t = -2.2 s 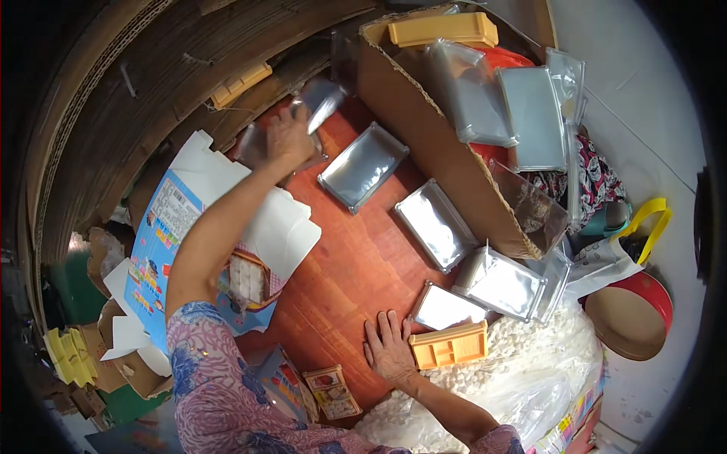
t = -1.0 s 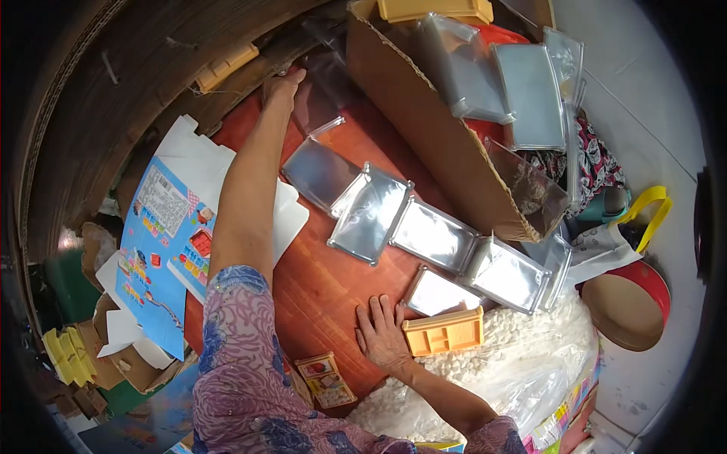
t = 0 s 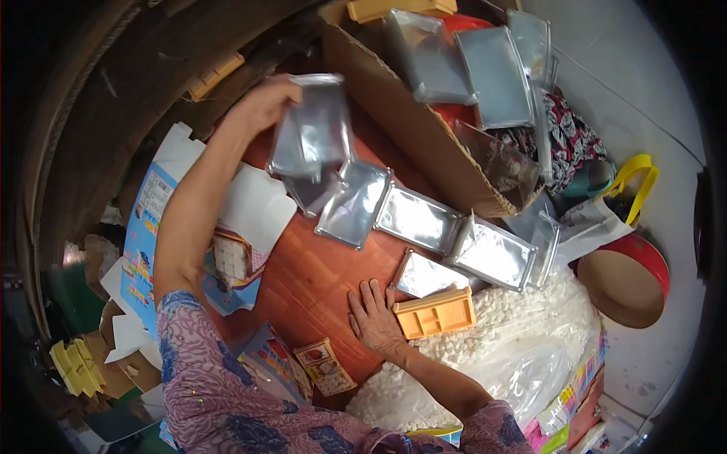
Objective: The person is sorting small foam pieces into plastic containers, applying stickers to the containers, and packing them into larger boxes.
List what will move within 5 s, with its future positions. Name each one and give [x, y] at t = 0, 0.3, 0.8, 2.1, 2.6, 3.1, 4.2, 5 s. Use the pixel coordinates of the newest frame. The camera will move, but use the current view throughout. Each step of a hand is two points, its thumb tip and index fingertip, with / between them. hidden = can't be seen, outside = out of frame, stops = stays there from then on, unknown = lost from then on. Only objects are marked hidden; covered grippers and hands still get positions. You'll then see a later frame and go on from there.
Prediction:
stack of orange trays: [215, 76] [215, 76] [215, 76] [215, 76] [215, 76] [254, 70] [285, 92] [439, 283]
stack of clear plastic lids: [312, 191] [312, 191] [312, 191] [312, 191] [312, 191] [312, 191] [312, 191] [337, 181]
clear plastic lid: [315, 123] [379, 285] stops
clear plastic lid: hidden hidden [301, 50] [310, 273] stops
left hand: [306, 102]/[311, 94] [380, 141]/[378, 145] [301, 56]/[293, 59] [213, 86]/[200, 90] [212, 80]/[195, 77] [245, 69]/[223, 69] [286, 110]/[286, 103] [316, 144]/[305, 151]
right hand: [355, 318]/[355, 295] [360, 317]/[362, 295] [361, 325]/[358, 296] [360, 329]/[366, 318] [369, 333]/[368, 316] [368, 342]/[365, 330] [360, 314]/[350, 294] [348, 305]/[341, 287]

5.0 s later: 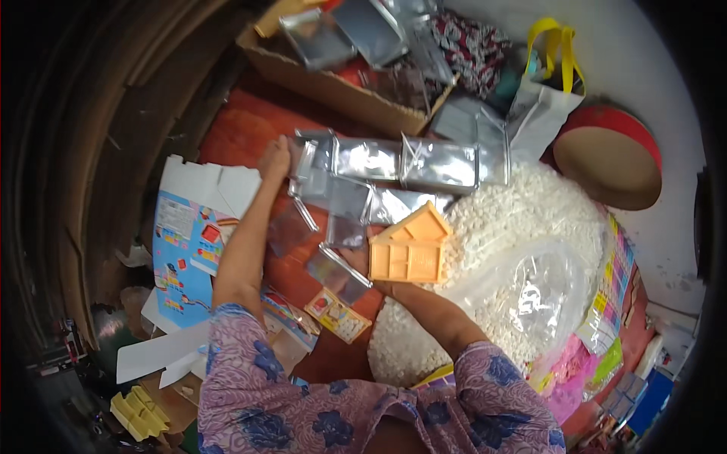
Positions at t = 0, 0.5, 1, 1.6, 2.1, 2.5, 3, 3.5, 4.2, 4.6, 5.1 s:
stack of orange trays: [284, 14] [284, 14] [284, 14] [284, 14] [284, 14] [284, 14] [284, 14] [305, 1] [397, 60] [423, 251] [363, 280]
clear plastic lid: [337, 274] [337, 274] [321, 285] [333, 281] [328, 264] [383, 213] [479, 161] [465, 136] stops
left hand: [276, 138]/[272, 148] [334, 172]/[314, 163] [303, 149]/[299, 162] [298, 152]/[308, 165] [306, 173]/[304, 176] [298, 177]/[295, 188] [276, 25]/[260, 3] [304, 17]/[285, 5] [418, 77]/[412, 48] [447, 242]/[448, 218] [403, 251]/[396, 241]
right hand: [343, 260]/[331, 246] [398, 236]/[389, 234] [344, 308]/[347, 282] [328, 317]/[323, 288] [338, 288]/[334, 269] [408, 237]/[408, 202] [479, 205]/[493, 173] [491, 239]/[499, 218] [473, 274]/[475, 256] [493, 249]/[493, 243] [374, 57]/[377, 22]

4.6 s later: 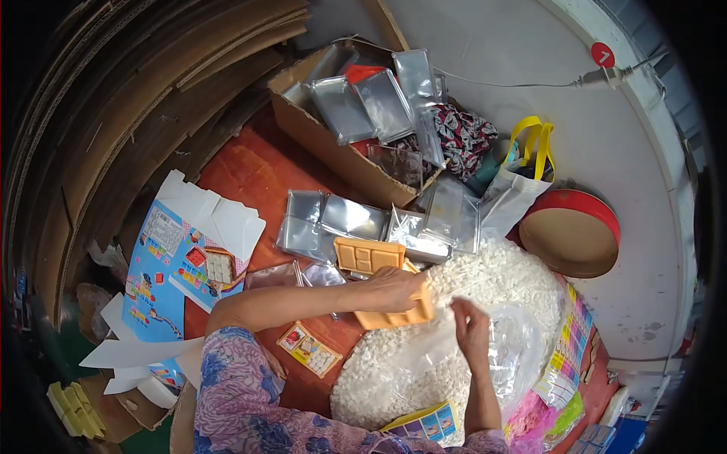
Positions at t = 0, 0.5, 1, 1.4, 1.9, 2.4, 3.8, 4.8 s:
stack of orange trays: [369, 255] [369, 255] [369, 255] [369, 255] [353, 264] [343, 284] [321, 268] [315, 267]
stack of orange trays: [395, 306] [337, 328] [331, 329] stops
clear plastic lid: [274, 277] [274, 277] [274, 277] [274, 277] [274, 277] [274, 277] [274, 285] [350, 260]
stack of clear plastic lids: [429, 138] [429, 138] [441, 120] [456, 143] [466, 180] stops
left hand: [417, 300]/[420, 280] [377, 305]/[371, 297] [337, 117]/[320, 133] [355, 121]/[339, 122] [336, 123]/[330, 117] [306, 196]/[297, 194] [284, 273]/[280, 257] [301, 273]/[286, 269]
right hand: [458, 309]/[458, 303] [380, 131]/[391, 101] [422, 133]/[432, 119] [417, 150]/[415, 137] [375, 267]/[373, 251] [360, 319]/[359, 298] [379, 379]/[376, 368] [334, 299]/[343, 293]

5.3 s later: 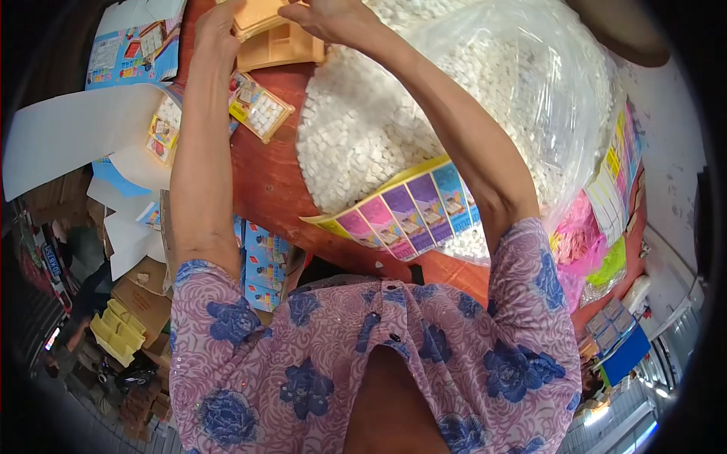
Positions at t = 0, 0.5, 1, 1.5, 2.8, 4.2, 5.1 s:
stack of orange trays: [261, 14] [359, 101] [386, 84] [376, 84] [373, 217] [379, 200] [356, 169]
colorful sticker sheet: [403, 213] [403, 213] [416, 199] [416, 205] [431, 255] [410, 248] [410, 248]
left hand: [215, 4]/outside [350, 114]/[356, 87] [380, 103]/[384, 75] [363, 113]/[371, 74] [359, 238]/[375, 205] [372, 197]/[371, 174] [345, 166]/[347, 147]
right hand: [277, 9]/outside [504, 194]/[507, 185] [472, 188]/[484, 168] [482, 189]/[487, 192] [496, 287]/[498, 280] [386, 234]/[392, 227] [362, 198]/[373, 198]

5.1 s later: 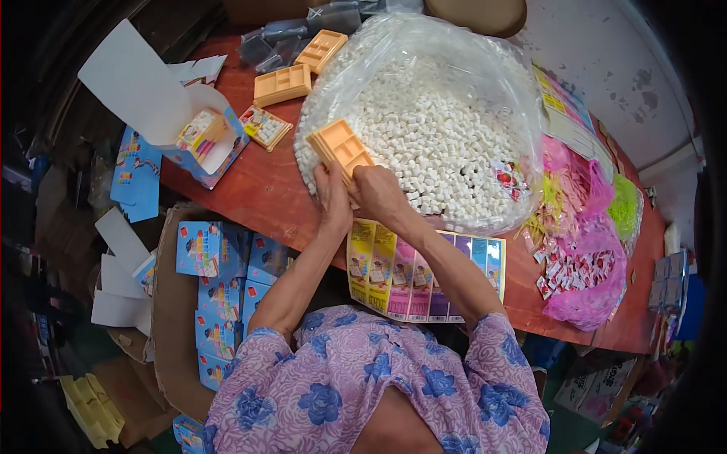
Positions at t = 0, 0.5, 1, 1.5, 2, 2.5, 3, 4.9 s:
orange compartment tray: hidden hidden hidden hidden hidden hidden [379, 162] [417, 150]
thin stack of orange trays: hidden [351, 150] [376, 132] [396, 159] [397, 175] [405, 164] [398, 174] [341, 120]
left hand: [335, 162]/[336, 159] [346, 161]/[342, 160] [352, 155]/[323, 144] [396, 160]/[398, 158] [395, 178]/[397, 172] [390, 188]/[387, 184] [371, 172]/[369, 177] [416, 139]/[422, 136]
right hand: [353, 189]/[363, 188] [371, 178]/[375, 179] [404, 155]/[405, 163] [410, 179]/[407, 185] [405, 198]/[399, 202] [400, 205]/[406, 207] [415, 197]/[418, 201] [503, 195]/[505, 190]

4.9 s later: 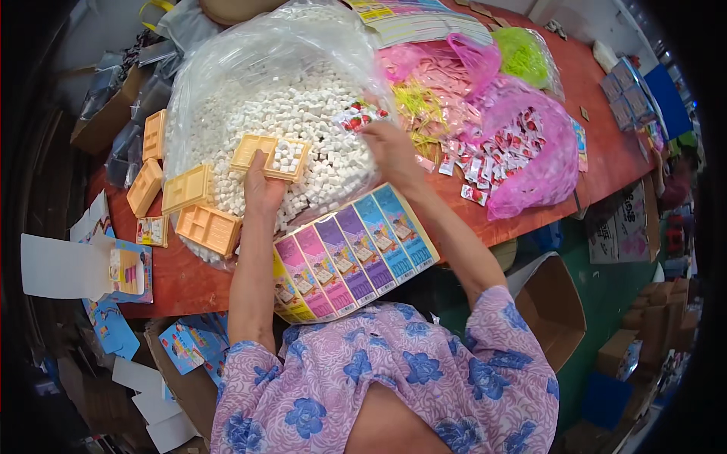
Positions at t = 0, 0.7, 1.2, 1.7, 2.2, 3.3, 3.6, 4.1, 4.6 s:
orange compartment tray: [270, 158] [286, 160] [297, 170] [320, 184] [299, 183] [292, 177] [286, 184] [281, 188] [292, 180]
strawberry sauce packet: hidden hidden hidden hidden hidden [281, 153] [278, 162] [269, 167] [275, 161]
small yellow plastic fork: hidden hidden [424, 136] [299, 156] [273, 170] [266, 165] hidden hidden hidden
left hand: [260, 151]/[267, 142] [271, 155]/[279, 149] [284, 162]/[292, 155] [317, 171]/[321, 161] [287, 175]/[296, 164] [283, 172]/[289, 158] [278, 178]/[286, 165] [272, 181]/[278, 169] [277, 174]/[282, 159]
right hand: [364, 140]/[364, 134] [414, 144]/[418, 148] [440, 146]/[439, 146] [321, 149]/[319, 148] [307, 153]/[302, 146] [293, 145]/[294, 142] [252, 125]/[260, 116] [289, 83]/[287, 76] [311, 117]/[304, 112]

